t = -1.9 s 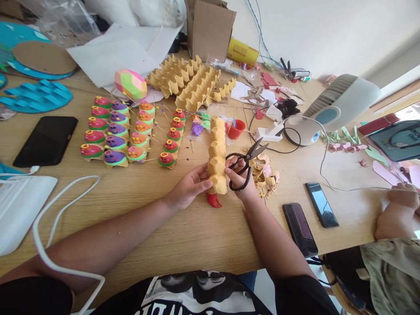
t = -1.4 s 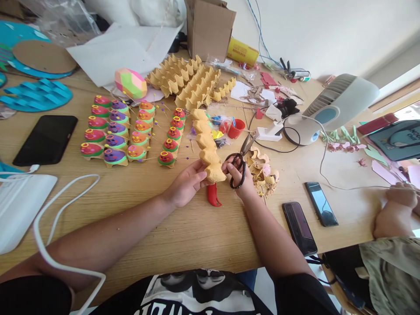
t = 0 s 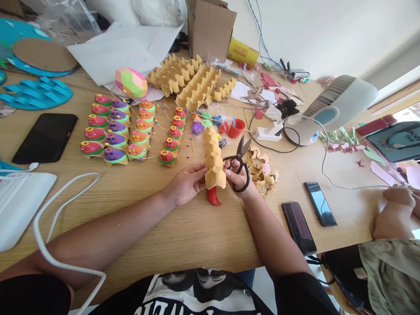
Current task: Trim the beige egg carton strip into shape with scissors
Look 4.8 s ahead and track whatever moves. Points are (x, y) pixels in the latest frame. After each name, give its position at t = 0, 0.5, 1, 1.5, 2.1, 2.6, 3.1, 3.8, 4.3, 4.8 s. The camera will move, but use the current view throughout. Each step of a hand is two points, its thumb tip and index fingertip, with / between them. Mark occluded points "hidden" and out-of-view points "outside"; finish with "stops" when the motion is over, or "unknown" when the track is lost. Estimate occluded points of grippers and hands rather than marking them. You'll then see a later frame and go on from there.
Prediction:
beige egg carton strip: (213, 158) (209, 150) (216, 152) (203, 142) (206, 151) (207, 153) (205, 150) (208, 146) (215, 155) (215, 156)
black-handled scissors: (238, 159) (237, 159) (239, 162) (221, 170) (220, 171) (219, 172) (223, 169) (227, 166) (236, 160) (236, 159)
left hand: (210, 169)/(215, 164) (210, 172)/(213, 166) (206, 165)/(217, 167) (205, 166)/(207, 156) (198, 162)/(206, 160) (196, 160)/(204, 162) (197, 160)/(203, 161) (203, 164)/(212, 158) (208, 172)/(217, 161) (213, 178)/(219, 166)
right hand: (224, 171)/(226, 167) (224, 170)/(226, 167) (219, 176)/(227, 169) (214, 176)/(222, 174) (218, 174)/(222, 170) (220, 173)/(224, 171) (218, 170)/(227, 174) (213, 179)/(221, 175) (222, 171)/(227, 171) (223, 166)/(228, 166)

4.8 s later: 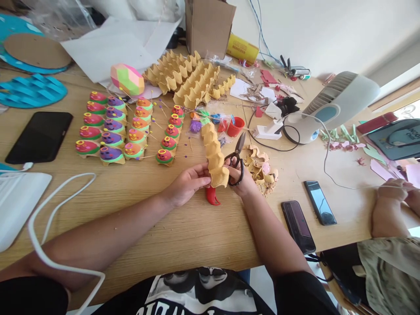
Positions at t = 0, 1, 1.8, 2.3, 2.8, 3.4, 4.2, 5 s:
beige egg carton strip: (214, 155) (221, 157) (201, 162) (200, 161) (199, 158) (200, 158) (200, 159) (201, 162)
black-handled scissors: (236, 157) (242, 157) (219, 170) (214, 171) (215, 169) (216, 168) (215, 170) (223, 162)
left hand: (212, 177)/(218, 165) (208, 175)/(214, 167) (198, 161)/(200, 154) (194, 158)/(200, 154) (195, 159)/(202, 152) (196, 159)/(201, 152) (195, 158)/(202, 152) (195, 160)/(199, 156)
right hand: (222, 165)/(227, 165) (224, 165)/(230, 166) (213, 176)/(220, 175) (212, 179)/(218, 176) (213, 177)/(221, 176) (215, 173)/(222, 174) (211, 178)/(218, 173) (218, 169)/(224, 171)

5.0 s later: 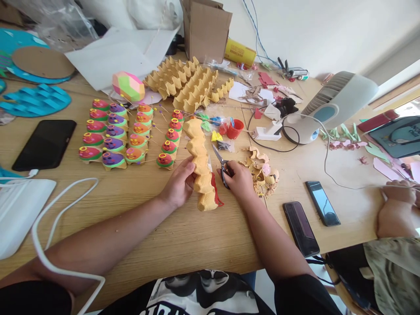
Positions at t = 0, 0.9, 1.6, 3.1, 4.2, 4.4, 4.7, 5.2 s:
beige egg carton strip: (201, 164) (201, 171) (201, 171) (202, 169) (204, 170) (203, 171) (201, 175) (209, 178)
black-handled scissors: (222, 164) (218, 168) (220, 167) (222, 165) (222, 166) (225, 165) (227, 162) (236, 162)
left hand: (194, 163)/(199, 158) (193, 163)/(202, 163) (193, 164)/(201, 165) (195, 163)/(202, 162) (196, 166)/(205, 163) (194, 166)/(203, 165) (193, 164)/(204, 169) (205, 175)/(211, 167)

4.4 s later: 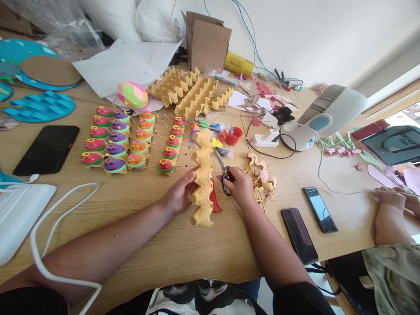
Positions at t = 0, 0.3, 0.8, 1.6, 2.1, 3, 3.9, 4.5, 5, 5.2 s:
beige egg carton strip: (203, 177) (201, 181) (208, 184) (205, 193) (206, 196) (203, 192) stops
black-handled scissors: (224, 171) (226, 168) (235, 169) (232, 171) (228, 172) (215, 176) (216, 175) (218, 173) stops
left hand: (195, 172)/(203, 171) (194, 171)/(204, 175) (205, 181)/(211, 174) (204, 177)/(211, 173) (203, 175)/(205, 169) (195, 170)/(200, 161) stops
right hand: (218, 174)/(227, 180) (219, 174)/(228, 178) (220, 178)/(225, 173) (215, 182)/(221, 177) (214, 178)/(220, 173) (212, 186)/(215, 176) (213, 183)/(217, 182) (216, 181)/(222, 183) (213, 182)/(223, 183) (215, 179)/(222, 180)

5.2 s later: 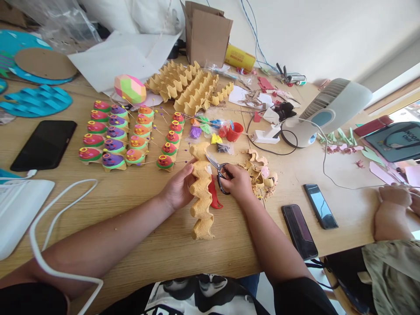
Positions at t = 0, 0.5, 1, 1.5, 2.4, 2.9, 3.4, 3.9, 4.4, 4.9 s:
beige egg carton strip: (201, 190) (205, 190) (203, 192) (201, 195) (201, 198) (198, 199) (198, 200) (197, 200) (194, 197) (173, 175)
black-handled scissors: (219, 169) (221, 168) (223, 166) (222, 168) (227, 165) (224, 168) (224, 169) (231, 165) (248, 157) (237, 161)
left hand: (195, 164)/(198, 155) (197, 166)/(200, 155) (197, 167)/(200, 157) (199, 171)/(201, 161) (202, 174)/(203, 163) (201, 174)/(204, 163) (203, 176)/(205, 164) (203, 176)/(207, 165) (200, 168)/(208, 162) (193, 162)/(195, 162)
right hand: (216, 176)/(223, 176) (217, 173)/(225, 174) (219, 171)/(226, 174) (215, 174)/(222, 173) (219, 170)/(227, 173) (218, 172)/(226, 175) (216, 173)/(224, 177) (219, 168)/(228, 174) (233, 164)/(238, 163) (226, 175)/(225, 169)

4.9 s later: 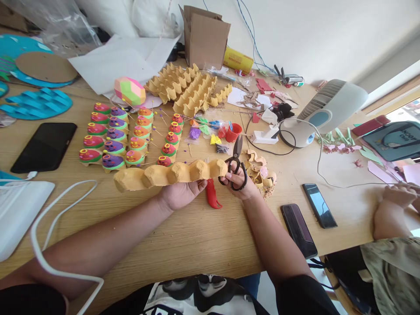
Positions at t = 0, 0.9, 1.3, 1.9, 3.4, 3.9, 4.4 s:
beige egg carton strip: (172, 175) (183, 157) (206, 157) (204, 156) (197, 153) stops
black-handled scissors: (236, 161) (245, 159) (231, 168) (228, 167) (217, 171) (217, 170) (221, 167)
left hand: (192, 162)/(194, 162) (199, 168)/(198, 165) (206, 175)/(208, 166) (206, 179)/(207, 162) (195, 171)/(200, 157) stops
right hand: (225, 175)/(224, 169) (233, 166)/(233, 167) (219, 185)/(221, 178) (216, 173)/(221, 171) (213, 177)/(224, 180) (212, 177)/(223, 180) (213, 173)/(227, 179)

